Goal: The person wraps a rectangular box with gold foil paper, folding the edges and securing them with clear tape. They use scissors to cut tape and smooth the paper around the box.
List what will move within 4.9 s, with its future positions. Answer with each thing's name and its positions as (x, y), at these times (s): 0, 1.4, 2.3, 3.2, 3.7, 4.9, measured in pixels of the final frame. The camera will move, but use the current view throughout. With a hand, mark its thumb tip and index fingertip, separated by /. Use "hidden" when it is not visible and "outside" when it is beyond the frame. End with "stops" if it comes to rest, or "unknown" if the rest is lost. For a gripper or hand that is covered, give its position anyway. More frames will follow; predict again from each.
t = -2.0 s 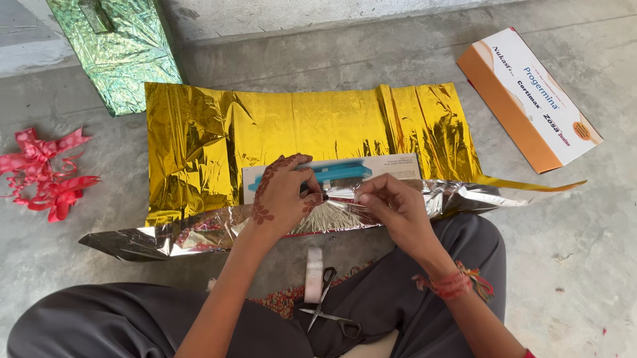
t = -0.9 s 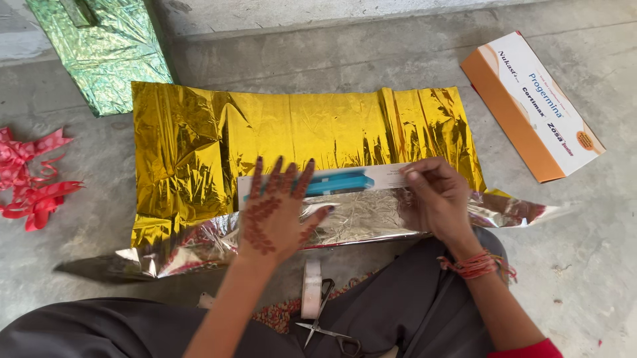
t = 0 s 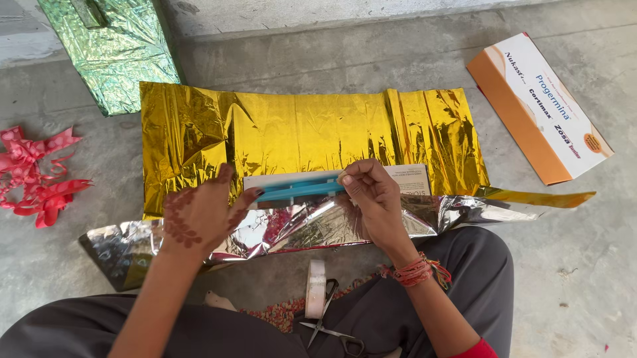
left hand: (252, 196)/(222, 191) (330, 198)/(303, 169) (323, 192)/(304, 168) stops
right hand: (347, 181)/(347, 177) (355, 192)/(354, 187) (340, 193)/(348, 184) (334, 192)/(355, 190) (335, 187)/(351, 193) (346, 198)/(353, 194)

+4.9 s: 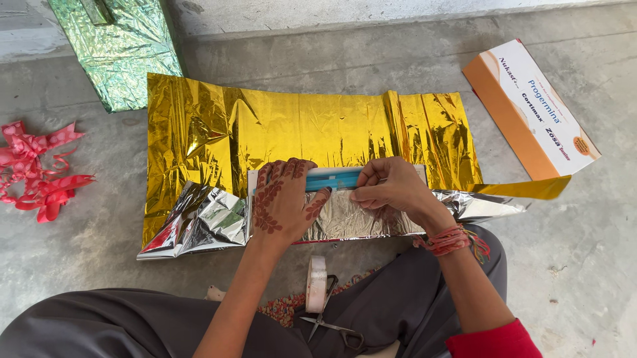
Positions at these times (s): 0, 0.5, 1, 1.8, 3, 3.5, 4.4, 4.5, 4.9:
roll of clear tape: (316, 283) (316, 283) (316, 283) (320, 284) (322, 297) (329, 289) (344, 290) (344, 290) (333, 298)
left hand: (332, 188)/(312, 166) (331, 189)/(311, 167) (296, 201)/(264, 160) (312, 286)/(302, 268) (314, 287)/(319, 278) (325, 296)/(333, 281) (343, 326)/(343, 299) (342, 322)/(345, 302) (331, 295)/(332, 307)
right hand: (353, 194)/(360, 189) (355, 188)/(363, 188) (388, 197)/(398, 175) (422, 257)/(429, 253) (335, 310)/(331, 301) (345, 292)/(343, 280) (357, 281)/(362, 253) (360, 276)/(362, 253) (347, 292)/(343, 264)

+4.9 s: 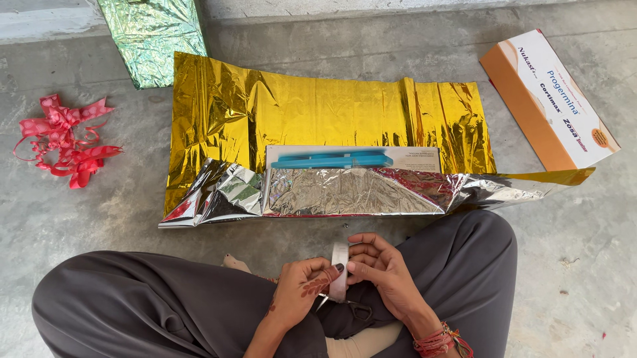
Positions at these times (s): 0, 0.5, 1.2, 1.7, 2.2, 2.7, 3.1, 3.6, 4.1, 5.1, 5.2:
roll of clear tape: (338, 271) (331, 265) (330, 261) (325, 260) (323, 257) (315, 259) (319, 258) (319, 264) stops
black-handled scissors: (344, 303) (344, 303) (344, 303) (344, 303) (326, 293) (336, 304) (349, 301) (354, 263) stops
left hand: (336, 268)/(337, 280) (321, 260)/(332, 250) (330, 278)/(328, 255) (316, 257)/(319, 247) (308, 244)/(308, 238) (310, 246)/(310, 241) (315, 249)/(313, 243) (317, 253)/(316, 246) (323, 257)/(321, 248) (319, 255)/(316, 250) (316, 251)/(313, 250)
right hand: (352, 263)/(349, 239) (340, 279)/(336, 244) (337, 285)/(340, 237) (332, 286)/(334, 239) (345, 313)/(344, 274) (358, 318)/(350, 285) (374, 309)/(363, 282) (376, 296)/(389, 255) (373, 288)/(389, 265) (367, 283)/(384, 267) (367, 287)/(385, 268)

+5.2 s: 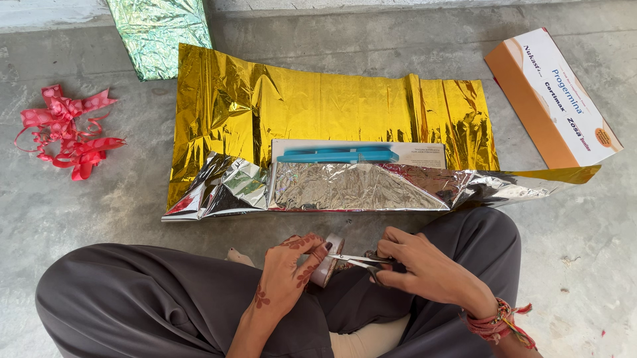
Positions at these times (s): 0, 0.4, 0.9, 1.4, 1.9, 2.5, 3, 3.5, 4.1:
roll of clear tape: (327, 261) (297, 241) (297, 241) (297, 241) (297, 241) (297, 241) (297, 241) (297, 241) (304, 247)
black-handled scissors: (361, 261) (357, 299) (341, 274) (341, 274) (341, 274) (341, 274) (341, 274) (341, 274) hidden
left hand: (324, 247)/(320, 246) (313, 236)/(317, 243) (330, 242)/(329, 243) (306, 214)/(290, 185) (293, 167)/(287, 137) (290, 158)/(288, 136) (290, 158)/(288, 136) (289, 161)/(286, 135) (301, 223)/(306, 205)
right hand: (375, 284)/(393, 265) (389, 313)/(384, 284) (345, 260)/(343, 247) (375, 222)/(373, 215) (311, 166)/(312, 157) (296, 175)/(290, 160) (300, 187)/(290, 164) (303, 196)/(286, 172) (332, 274)/(338, 242)

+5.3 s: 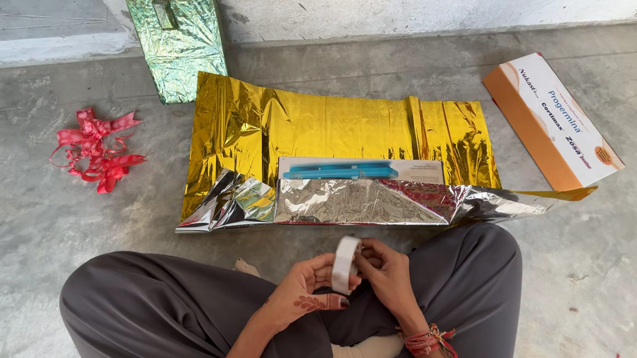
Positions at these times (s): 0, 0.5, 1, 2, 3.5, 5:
roll of clear tape: (345, 265) (341, 265) (336, 269) (307, 269) (321, 265) (310, 274)
black-handled scissors: hidden hidden hidden (346, 279) (348, 258) (340, 264)
left hand: (345, 304)/(352, 259) (342, 279)/(324, 246) (317, 271)/(323, 253) (303, 261)/(312, 244) (307, 258)/(318, 238) (305, 252)/(301, 241)
right hand: (357, 255)/(356, 244) (354, 260)/(351, 244) (350, 263)/(345, 251) (359, 260)/(357, 249) (370, 279)/(381, 241) (350, 281)/(369, 260)

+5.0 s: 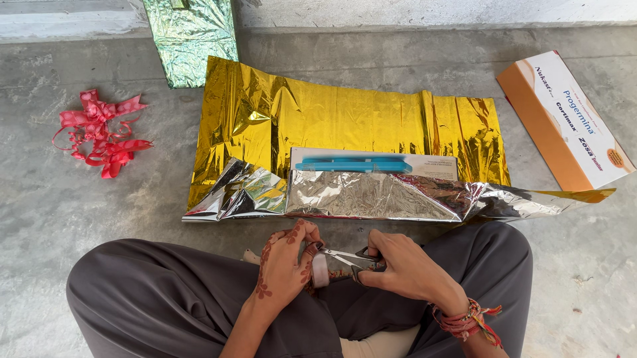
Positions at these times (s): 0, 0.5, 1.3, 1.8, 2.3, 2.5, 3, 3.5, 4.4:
roll of clear tape: (320, 268) (321, 253) stops
black-handled scissors: (352, 260) (340, 264) (375, 285) stops
left hand: (317, 246)/(314, 235) (313, 236)/(306, 223) (375, 250)/(382, 218) (403, 223)/(408, 178) (371, 162)/(370, 147) (375, 173)/(370, 148) (377, 178)/(372, 151) (367, 177)/(373, 144) (374, 175)/(375, 151)
right hand: (361, 276)/(380, 256) (357, 293)/(369, 249) (396, 258)/(400, 237) (436, 230)/(440, 214) (447, 176)/(448, 164) (441, 176)/(444, 165) stops

